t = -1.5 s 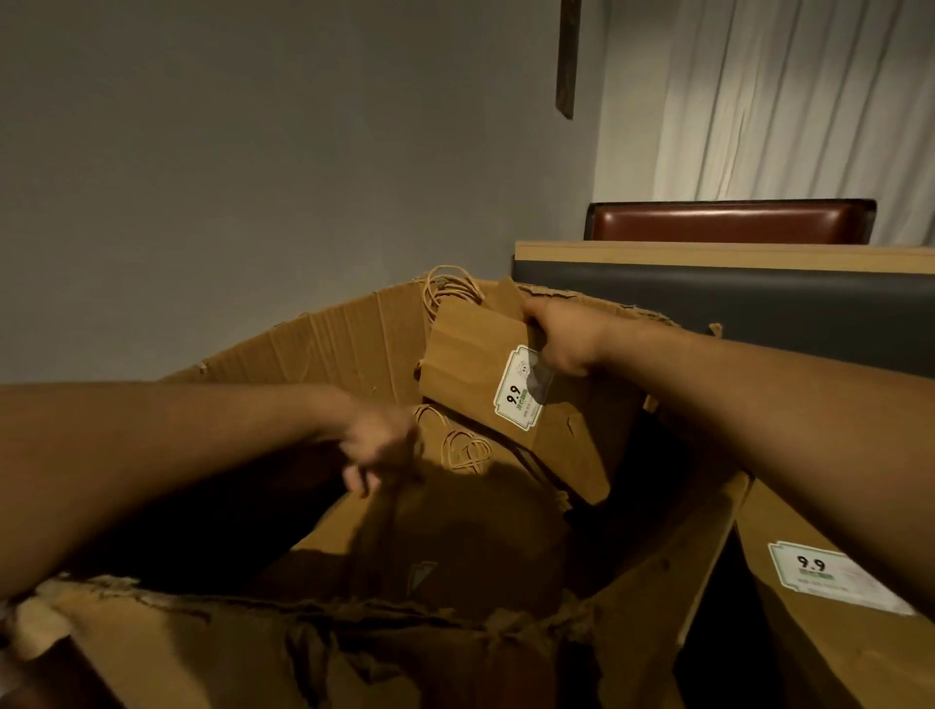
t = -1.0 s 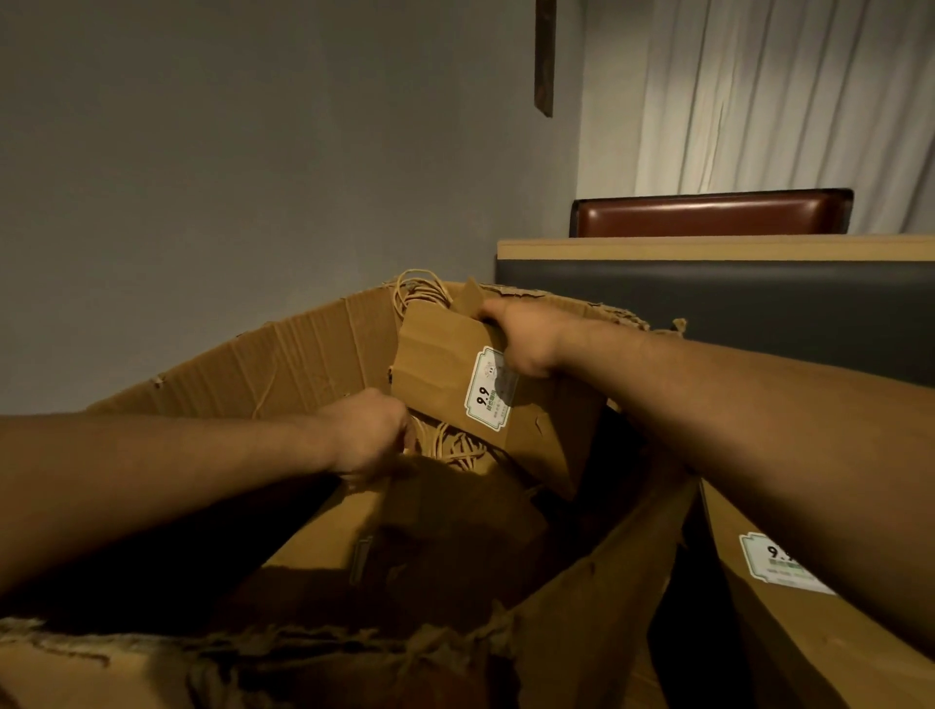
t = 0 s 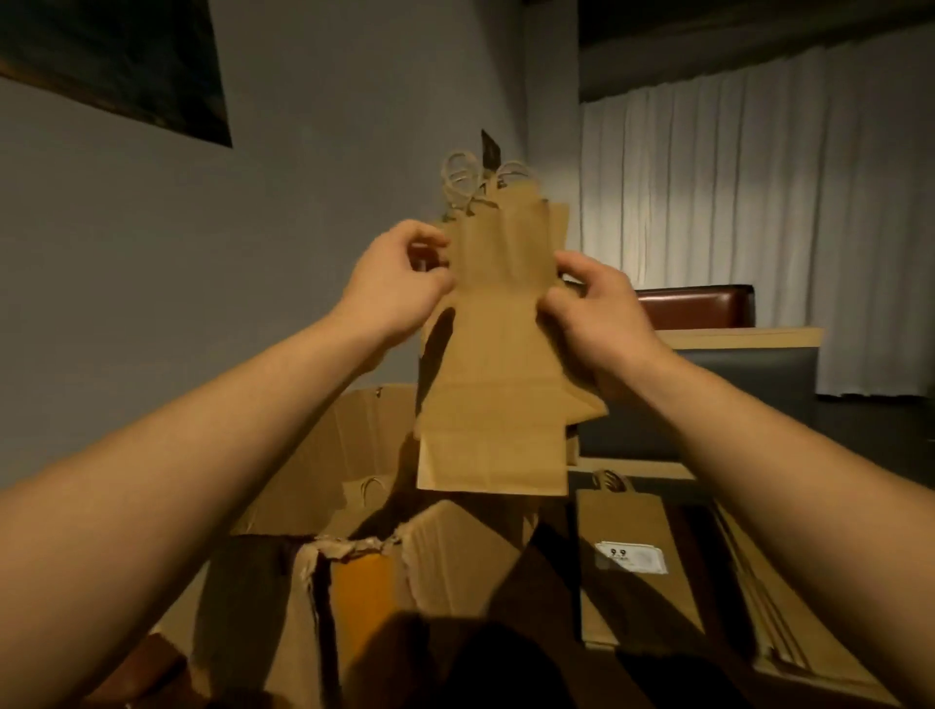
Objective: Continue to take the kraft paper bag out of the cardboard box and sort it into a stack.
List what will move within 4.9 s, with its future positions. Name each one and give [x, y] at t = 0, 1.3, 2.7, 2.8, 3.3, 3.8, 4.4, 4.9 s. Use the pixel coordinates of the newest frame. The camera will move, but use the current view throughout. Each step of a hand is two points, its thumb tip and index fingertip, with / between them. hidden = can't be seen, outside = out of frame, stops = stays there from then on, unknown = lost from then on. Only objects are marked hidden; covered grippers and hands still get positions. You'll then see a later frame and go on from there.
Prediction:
bunch of narrow kraft paper bags: [497, 348] [674, 667] [706, 646] [709, 644] [723, 640] [691, 682] [709, 679] [701, 672]
left hand: [459, 270]/[452, 244] [614, 646]/[613, 629] [607, 614]/[632, 638] [621, 635]/[637, 645] [625, 647]/[602, 574] [613, 633]/[628, 643] [604, 622]/[579, 566] [606, 627]/[614, 647]
right hand: [538, 291]/[524, 254] [684, 655]/[698, 560] [734, 632]/[708, 601] [734, 632]/[713, 601] [750, 625]/[740, 586] [711, 651]/[695, 622] [724, 646]/[702, 620] [722, 636]/[704, 607]

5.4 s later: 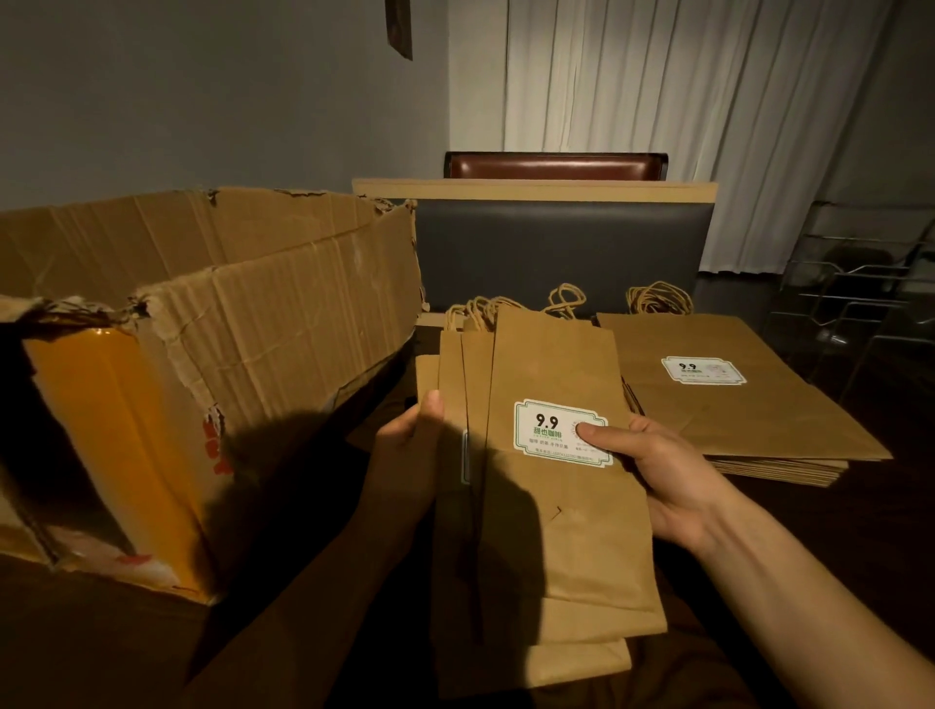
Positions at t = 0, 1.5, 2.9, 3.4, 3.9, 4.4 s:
bunch of narrow kraft paper bags: [552, 471] [536, 465] [509, 373] [536, 344] [518, 359] [507, 372]
left hand: [442, 388]/[461, 435] [492, 423]/[488, 390] [494, 381]/[478, 370] [520, 371]/[507, 327] [522, 426]/[488, 374] [505, 402]/[480, 378]
right hand: [575, 442]/[547, 421] [565, 421]/[558, 394] [532, 378]/[535, 380] [538, 360]/[549, 348] [520, 418]/[553, 376] [528, 384]/[549, 378]

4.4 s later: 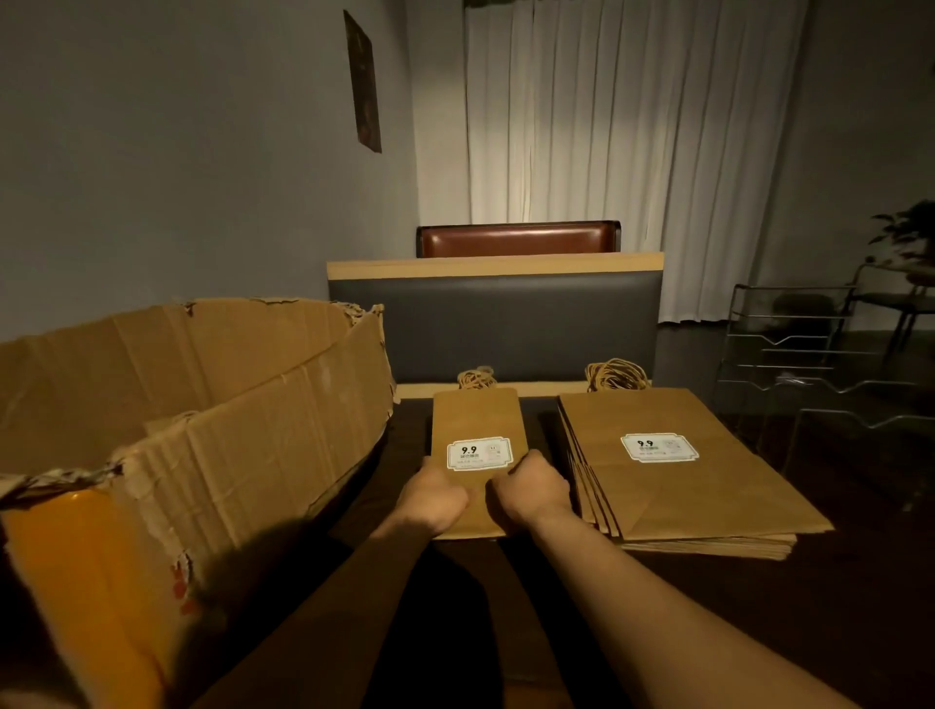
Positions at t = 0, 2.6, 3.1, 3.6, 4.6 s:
bunch of narrow kraft paper bags: [478, 460] [473, 440] stops
thick bunch of kraft paper bags: hidden hidden [77, 412] outside [465, 686]
labelled kraft paper bag: hidden hidden hidden [164, 198] [563, 523]
few kraft paper bags with labels: hidden hidden hidden outside [366, 468]

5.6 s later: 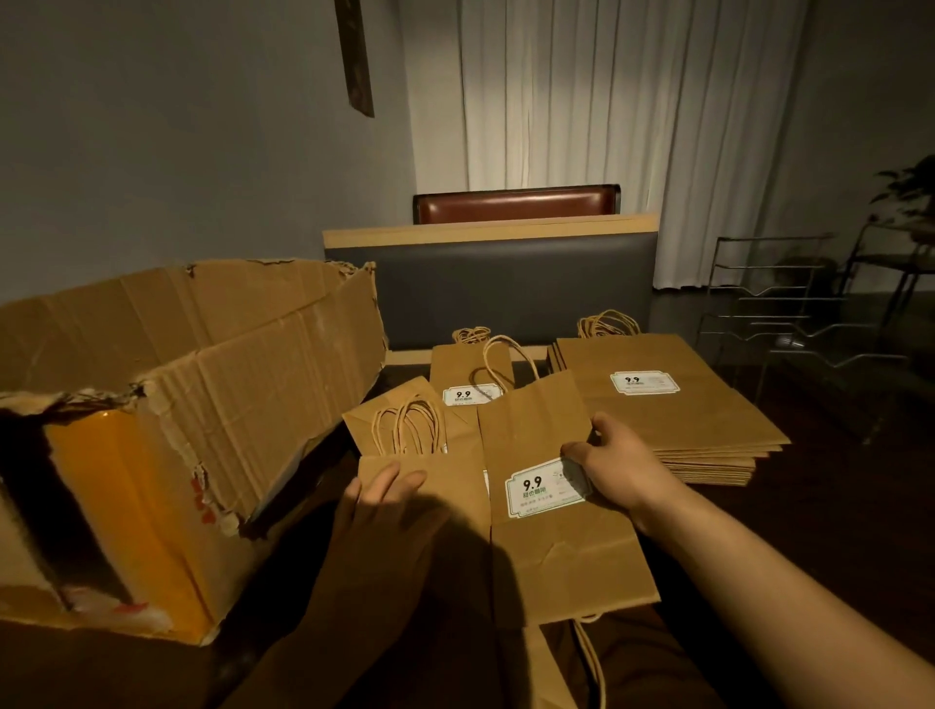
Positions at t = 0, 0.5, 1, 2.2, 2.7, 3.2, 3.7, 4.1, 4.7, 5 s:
thick bunch of kraft paper bags: [438, 563] [434, 578] [434, 578] [461, 578] [537, 591] [549, 523] [490, 401] [500, 392] [519, 380] [517, 374]
labelled kraft paper bag: [562, 497] [583, 393] [574, 312] [500, 541] hidden hidden hidden hidden hidden hidden
few kraft paper bags with labels: [384, 412] [480, 395] [446, 373] [439, 463] stops
left hand: [439, 537]/[439, 498] [459, 379]/[439, 311] [427, 384]/[444, 354] [386, 529]/[384, 503] [492, 500]/[516, 488] [501, 466]/[492, 456] [430, 341]/[459, 356] [461, 352]/[471, 356] [487, 343]/[491, 340] [475, 320]/[496, 328]
right hand: [566, 446]/[561, 436] [591, 324]/[575, 296] [604, 265]/[605, 232] [524, 519]/[515, 506] [540, 442]/[520, 444] [562, 440]/[574, 408] [522, 345]/[541, 356] [542, 335]/[531, 348] [574, 320]/[568, 324] [565, 342]/[556, 339]

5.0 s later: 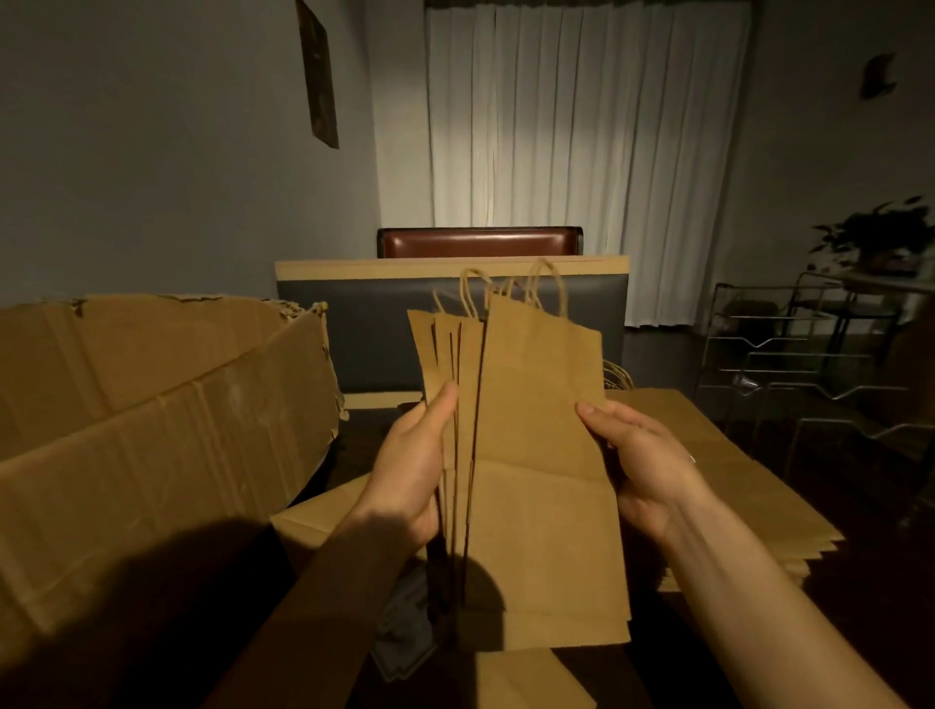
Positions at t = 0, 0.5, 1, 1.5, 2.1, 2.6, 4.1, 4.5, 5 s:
thick bunch of kraft paper bags: [523, 475] [522, 470] [532, 489] [511, 484] [480, 489] [525, 459] [604, 433] hidden hidden
left hand: [457, 385]/[482, 393] [471, 417]/[479, 393] [465, 398]/[461, 380] [459, 408]/[457, 394] [446, 399]/[446, 386] [443, 397]/[449, 389] [502, 395]/[478, 341] [594, 582]/[477, 470] [603, 615]/[555, 548]
right hand: [571, 413]/[559, 408] [594, 416]/[578, 415] [563, 434]/[550, 426] [559, 424]/[549, 428] [683, 345]/[682, 346] [543, 419]/[557, 393] [576, 404]/[565, 364] [616, 556]/[618, 494] [639, 563]/[648, 537]

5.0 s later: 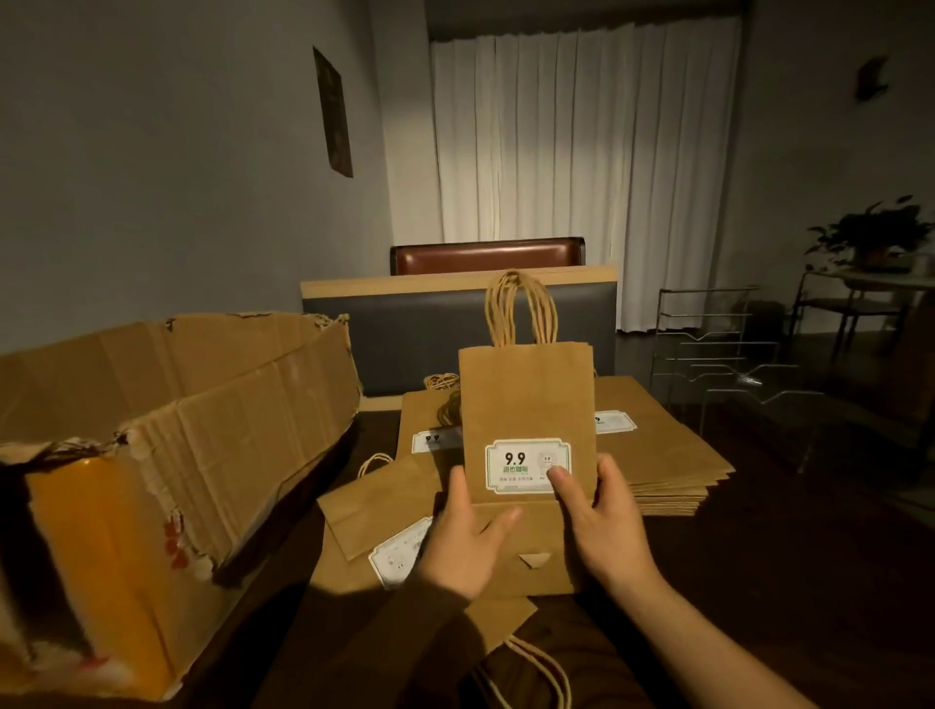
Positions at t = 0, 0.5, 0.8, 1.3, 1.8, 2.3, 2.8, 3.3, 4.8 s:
thick bunch of kraft paper bags: [529, 468] [740, 493] outside outside stops
few kraft paper bags with labels: [402, 553] [402, 553] [402, 553] [402, 553] [446, 549] [447, 620] [459, 636] [453, 621] [888, 552]
left hand: [525, 502]/[496, 462] [686, 531]/[658, 458] outside/[861, 562] [518, 497]/[522, 467] [369, 621]/[326, 564] [337, 509]/[353, 494] [369, 596]/[337, 541] [422, 489]/[431, 528] outside/[893, 572]
right hand: [552, 473]/[561, 459] [736, 451]/[734, 421] outside [546, 550]/[546, 548] [488, 528]/[477, 519] [404, 599]/[384, 577] [475, 613]/[495, 531] [503, 601]/[482, 561] outside

